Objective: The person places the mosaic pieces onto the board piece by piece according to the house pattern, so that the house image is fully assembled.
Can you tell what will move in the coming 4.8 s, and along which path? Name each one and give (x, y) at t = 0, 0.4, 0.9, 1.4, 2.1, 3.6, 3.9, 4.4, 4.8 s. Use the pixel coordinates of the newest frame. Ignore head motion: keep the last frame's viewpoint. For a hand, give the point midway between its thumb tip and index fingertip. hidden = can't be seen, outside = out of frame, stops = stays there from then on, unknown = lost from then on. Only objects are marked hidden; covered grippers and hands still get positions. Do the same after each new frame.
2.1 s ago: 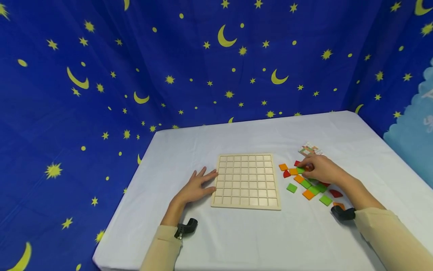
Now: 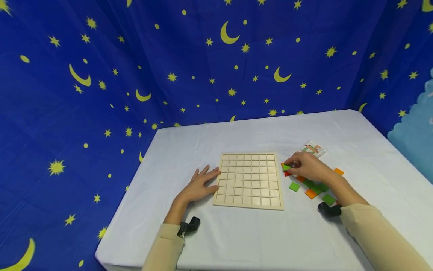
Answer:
green square tile: (286, 167) (276, 170) (264, 172) (253, 174) (238, 179) (230, 182) stops
right hand: (285, 168) (275, 172) (262, 173) (250, 175) (235, 181) (227, 184) (232, 182) (247, 177) (267, 177)

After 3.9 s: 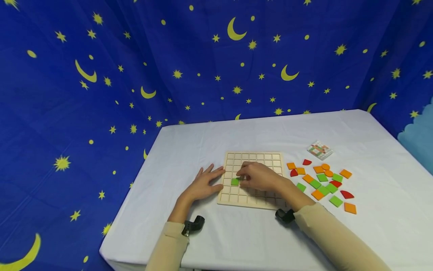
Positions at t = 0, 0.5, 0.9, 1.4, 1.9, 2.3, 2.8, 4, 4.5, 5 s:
green square tile: (301, 187) (301, 187) (301, 187) (301, 187) (300, 188) (299, 188) (295, 186) (247, 185) (236, 189) (234, 190)
right hand: (237, 181) (253, 177) (273, 177) (293, 181) (299, 191) (298, 191) (293, 188) (245, 187) (233, 190) (231, 192)

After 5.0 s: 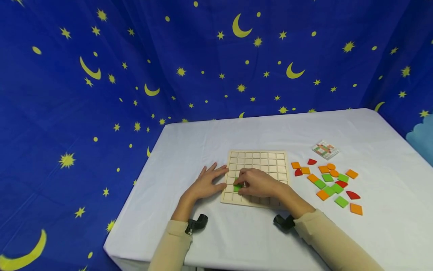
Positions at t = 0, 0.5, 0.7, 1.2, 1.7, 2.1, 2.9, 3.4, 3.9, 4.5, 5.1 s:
green square tile: (320, 184) (320, 184) (320, 184) (320, 184) (320, 184) (320, 184) (319, 184) (316, 183) (307, 182) (279, 184) (254, 188)
right hand: (234, 191) (237, 188) (243, 184) (265, 177) (291, 176) (309, 177) (316, 186) (313, 185) (305, 184) (277, 185) (251, 190)

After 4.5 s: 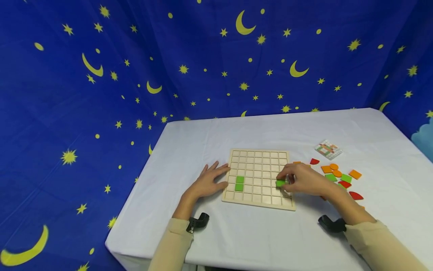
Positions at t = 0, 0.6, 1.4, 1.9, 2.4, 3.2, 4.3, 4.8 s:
green square tile: (281, 184) (256, 187) (238, 195) stops
right hand: (278, 185) (253, 189) (235, 198) (234, 199) (244, 193) (282, 175) (311, 180) (307, 181)

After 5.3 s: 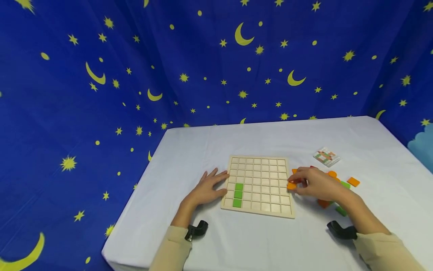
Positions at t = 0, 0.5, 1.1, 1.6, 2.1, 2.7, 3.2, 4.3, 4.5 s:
orange square tile: (292, 186) (269, 191) (252, 197) (246, 202) stops
right hand: (290, 188) (267, 194) (249, 200) (243, 205) (244, 205) (270, 186) (297, 174) (300, 177) (296, 177)

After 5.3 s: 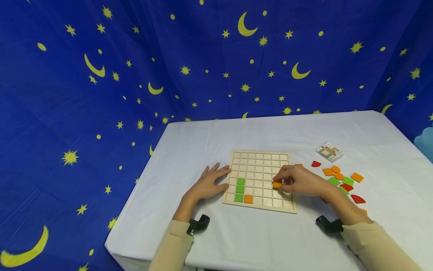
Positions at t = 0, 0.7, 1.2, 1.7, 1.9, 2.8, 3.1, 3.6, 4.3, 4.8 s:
orange square tile: (277, 184) (261, 195) (257, 199) stops
right hand: (274, 186) (258, 196) (254, 202) (254, 203) (254, 203) (284, 170) (296, 169) (316, 172) (330, 182) (327, 182)

